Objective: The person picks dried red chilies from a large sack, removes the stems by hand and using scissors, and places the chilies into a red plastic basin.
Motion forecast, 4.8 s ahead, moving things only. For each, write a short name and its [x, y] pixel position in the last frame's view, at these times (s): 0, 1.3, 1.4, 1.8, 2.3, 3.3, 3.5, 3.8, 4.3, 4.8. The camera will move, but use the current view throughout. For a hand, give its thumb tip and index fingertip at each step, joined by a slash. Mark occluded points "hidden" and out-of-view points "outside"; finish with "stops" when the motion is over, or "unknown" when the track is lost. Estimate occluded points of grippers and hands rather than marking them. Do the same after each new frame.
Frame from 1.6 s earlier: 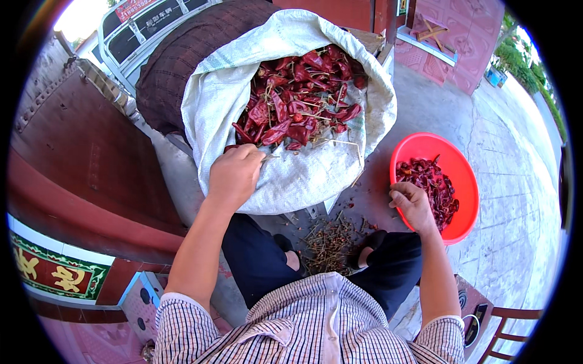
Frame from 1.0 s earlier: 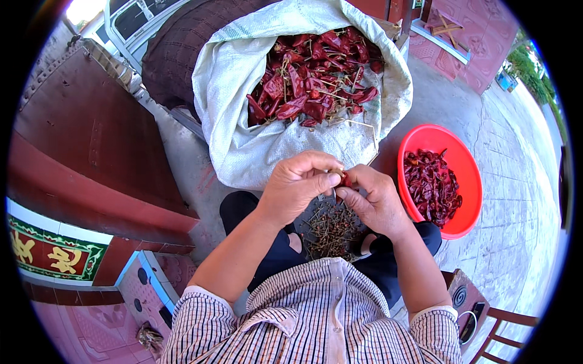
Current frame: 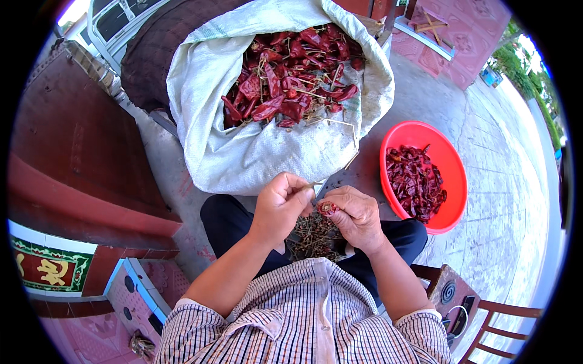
left hand: [309, 193]/[306, 188] [325, 224]/[320, 200] [329, 224]/[331, 196] [313, 212]/[318, 197] [315, 216]/[323, 201] [321, 211]/[325, 202] [322, 212]/[326, 205] [318, 216]/[323, 211] [325, 222]/[327, 212] [320, 229]/[323, 226]
right hand: [324, 213]/[323, 206] [331, 215]/[327, 210] [328, 218]/[322, 210] [328, 217]/[334, 206] [328, 215]/[328, 213] [335, 215]/[340, 212] [336, 219]/[341, 213] [338, 219]/[336, 206] [336, 218]/[335, 216] [337, 225]/[336, 220]

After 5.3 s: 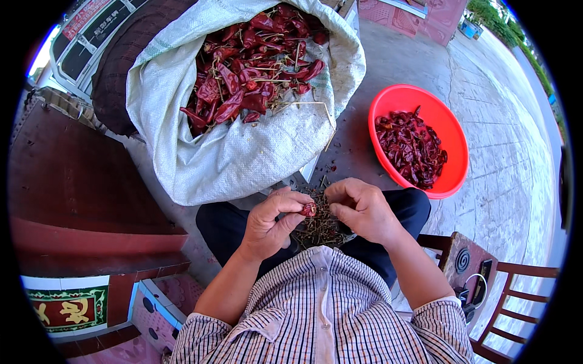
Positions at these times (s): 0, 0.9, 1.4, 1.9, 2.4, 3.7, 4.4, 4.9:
small dried red chili: [308, 210] [313, 210] [313, 209] [306, 206] [307, 206] [366, 161] hidden hidden
long dried red chili: [230, 106] [230, 106] [230, 106] [230, 106] [230, 106] [230, 106] [253, 121] [304, 200]
left hand: [301, 218]/[298, 212] [307, 211]/[311, 205] [318, 219]/[316, 206] [308, 212]/[309, 204] [309, 211]/[311, 204] [289, 175]/[287, 167] [236, 146]/[233, 123] [289, 212]/[291, 186]
right hand: [332, 208]/[332, 202] [325, 216]/[326, 208] [330, 214]/[330, 209] [322, 217]/[325, 209] [324, 212]/[330, 210] [382, 177]/[388, 163] [324, 191]/[325, 164] [297, 214]/[300, 206]

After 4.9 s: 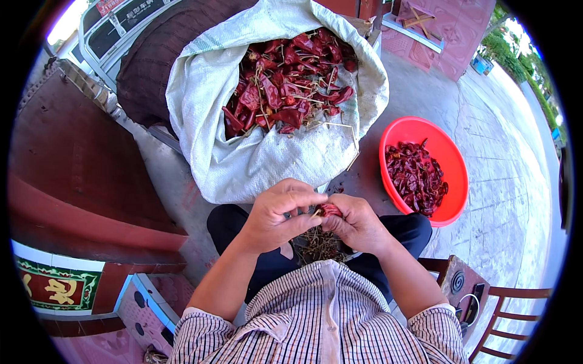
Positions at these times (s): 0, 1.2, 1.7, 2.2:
long dried red chili: [329, 211] [355, 211] [360, 223] [350, 207]
dark red dried chili: [288, 117] [288, 117] [298, 111] [260, 142]
left hand: [315, 220]/[322, 197] [316, 226]/[314, 210] [291, 127]/[291, 109] [260, 153]/[254, 138]
right hand: [320, 224]/[322, 217] [343, 219]/[337, 216] [346, 229]/[344, 222] [333, 213]/[334, 201]

